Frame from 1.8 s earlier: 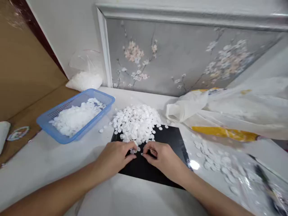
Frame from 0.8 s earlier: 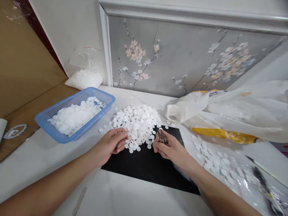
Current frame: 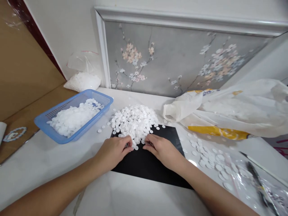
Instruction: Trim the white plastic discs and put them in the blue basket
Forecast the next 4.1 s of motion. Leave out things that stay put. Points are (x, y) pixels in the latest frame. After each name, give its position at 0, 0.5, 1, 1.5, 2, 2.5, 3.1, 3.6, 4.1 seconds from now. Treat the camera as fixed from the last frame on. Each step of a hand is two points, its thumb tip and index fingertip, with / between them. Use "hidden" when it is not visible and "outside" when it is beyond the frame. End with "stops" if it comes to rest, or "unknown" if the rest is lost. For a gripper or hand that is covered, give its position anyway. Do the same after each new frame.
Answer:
small metal thread snips: (149, 143) (153, 141) (150, 144) (153, 145) (150, 152) (153, 143) (158, 135) (152, 147) (155, 138)
handful of white plastic discs: hidden hidden hidden hidden hidden (122, 146) (128, 152) hidden hidden
left hand: (132, 147)/(131, 149) (131, 149)/(130, 150) (130, 146)/(134, 150) (134, 149)/(134, 156) (134, 143)/(131, 149) (136, 145)/(131, 146) (135, 139)/(137, 150) (139, 159)/(140, 156) (134, 159)/(135, 165)
right hand: (145, 146)/(147, 147) (146, 145)/(150, 145) (149, 145)/(144, 143) (144, 148)/(146, 154) (146, 155)/(148, 162) (143, 147)/(147, 151) (150, 138)/(152, 139) (146, 146)/(145, 150) (148, 138)/(151, 144)

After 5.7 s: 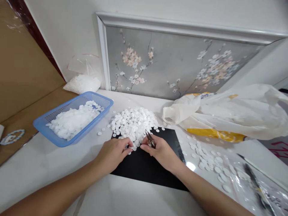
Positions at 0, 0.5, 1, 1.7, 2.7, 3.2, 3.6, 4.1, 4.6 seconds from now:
small metal thread snips: (151, 140) (151, 146) (156, 143) (156, 148) (155, 147) (153, 145) (148, 147) (141, 148) (140, 148)
white plastic disc: hidden hidden (147, 152) (148, 153) (148, 154) (140, 152) (134, 148) stops
left hand: (131, 149)/(132, 150) (130, 150)/(131, 152) (135, 159)/(135, 160) (136, 158)/(138, 156) (135, 158)/(134, 159) (142, 155)/(140, 152) (138, 146)/(134, 148) stops
right hand: (140, 145)/(145, 146) (145, 151)/(148, 155) (151, 150)/(155, 150) (148, 156)/(148, 151) (150, 153)/(150, 152) (139, 149)/(146, 153) (147, 139)/(140, 148) (144, 149)/(138, 148) (144, 150)/(141, 150)

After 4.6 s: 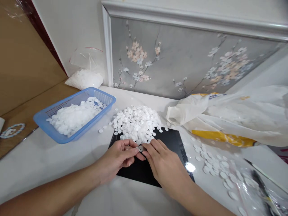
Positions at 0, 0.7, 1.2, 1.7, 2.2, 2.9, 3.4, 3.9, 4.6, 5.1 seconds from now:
small metal thread snips: (142, 148) (142, 149) (161, 142) (155, 149) (157, 147) (156, 145) (153, 149) (153, 142) (151, 147) (156, 143)
handful of white plastic discs: hidden hidden hidden (122, 145) (128, 151) (126, 154) hidden hidden hidden (123, 147)
left hand: (141, 147)/(137, 149) (141, 148)/(137, 151) (138, 142)/(136, 148) (130, 131)/(131, 146) (143, 152)/(138, 158) (136, 149)/(129, 152) (131, 139)/(131, 144) (132, 149)/(133, 153) (133, 153)/(132, 158) (137, 148)/(132, 152)
right hand: (146, 151)/(143, 150) (147, 151)/(144, 152) (153, 141)/(155, 145) (148, 148)/(146, 152) (144, 146)/(143, 153) (146, 144)/(147, 149) (144, 147)/(144, 152) (146, 146)/(146, 147) (146, 151)/(149, 155) (146, 150)/(152, 153)

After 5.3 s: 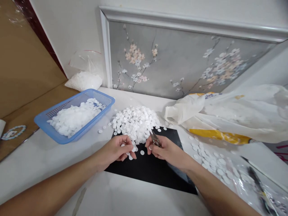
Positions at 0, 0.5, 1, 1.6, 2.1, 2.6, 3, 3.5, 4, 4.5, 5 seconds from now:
small metal thread snips: (156, 139) (151, 144) (144, 149) (151, 139) (148, 148) (156, 141) (151, 150) (156, 138) (151, 152) (153, 142) (154, 137)
left hand: (136, 146)/(130, 149) (128, 135)/(125, 145) (134, 155)/(133, 155) (134, 138)/(129, 141) (134, 138)/(130, 142) (131, 141)/(134, 140) (130, 134)/(124, 148) (130, 148)/(130, 147) (135, 143)/(132, 148) (137, 149)/(133, 147) (131, 134)/(131, 146)
right hand: (148, 147)/(148, 147) (145, 146)/(147, 150) (138, 149)/(139, 152) (143, 144)/(143, 145) (142, 148)/(140, 151) (149, 144)/(146, 146) (142, 150)/(144, 156) (144, 143)/(148, 149) (143, 154)/(144, 154) (143, 145)/(147, 149) (145, 142)/(147, 147)

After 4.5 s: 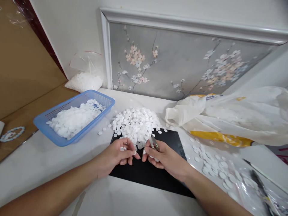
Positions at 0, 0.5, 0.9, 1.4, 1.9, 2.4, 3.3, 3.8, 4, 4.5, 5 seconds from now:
small metal thread snips: (154, 144) (155, 139) (149, 152) (156, 140) (154, 143) (155, 140) (156, 143) (157, 139) (151, 150) (151, 148) (153, 141)
handful of white plastic discs: (123, 149) (122, 151) (123, 150) (123, 149) (124, 148) (123, 147) hidden hidden hidden (127, 155) (128, 152)
left hand: (138, 152)/(133, 150) (132, 136)/(131, 149) (129, 152)/(131, 153) (132, 147)/(130, 152) (131, 154)/(130, 155) (134, 145)/(130, 150) (132, 136)/(124, 150) (136, 149)/(137, 153) (136, 144)/(134, 149) (138, 141)/(133, 149) (140, 144)/(134, 151)
right hand: (144, 147)/(148, 152) (146, 145)/(148, 150) (142, 150)/(138, 153) (145, 141)/(150, 147) (142, 146)/(148, 155) (145, 143)/(148, 146) (147, 146)/(150, 148) (148, 144)/(147, 144) (143, 149)/(144, 153) (145, 150)/(147, 152) (145, 144)/(147, 148)

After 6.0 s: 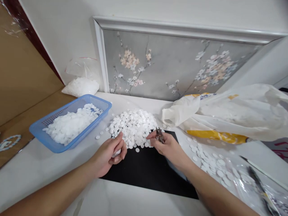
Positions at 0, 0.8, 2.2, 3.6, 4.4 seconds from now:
small metal thread snips: (160, 136) (149, 151) (153, 146) (150, 144) (149, 145)
handful of white plastic discs: (117, 153) hidden hidden hidden (124, 152)
left hand: (123, 132)/(116, 151) (130, 151)/(132, 155) (135, 151)/(134, 156) (135, 153)/(137, 156) (138, 153)/(139, 157)
right hand: (150, 139)/(149, 139) (140, 152)/(137, 153) (148, 149)/(145, 153) (148, 147)/(144, 148) (137, 147)/(143, 151)

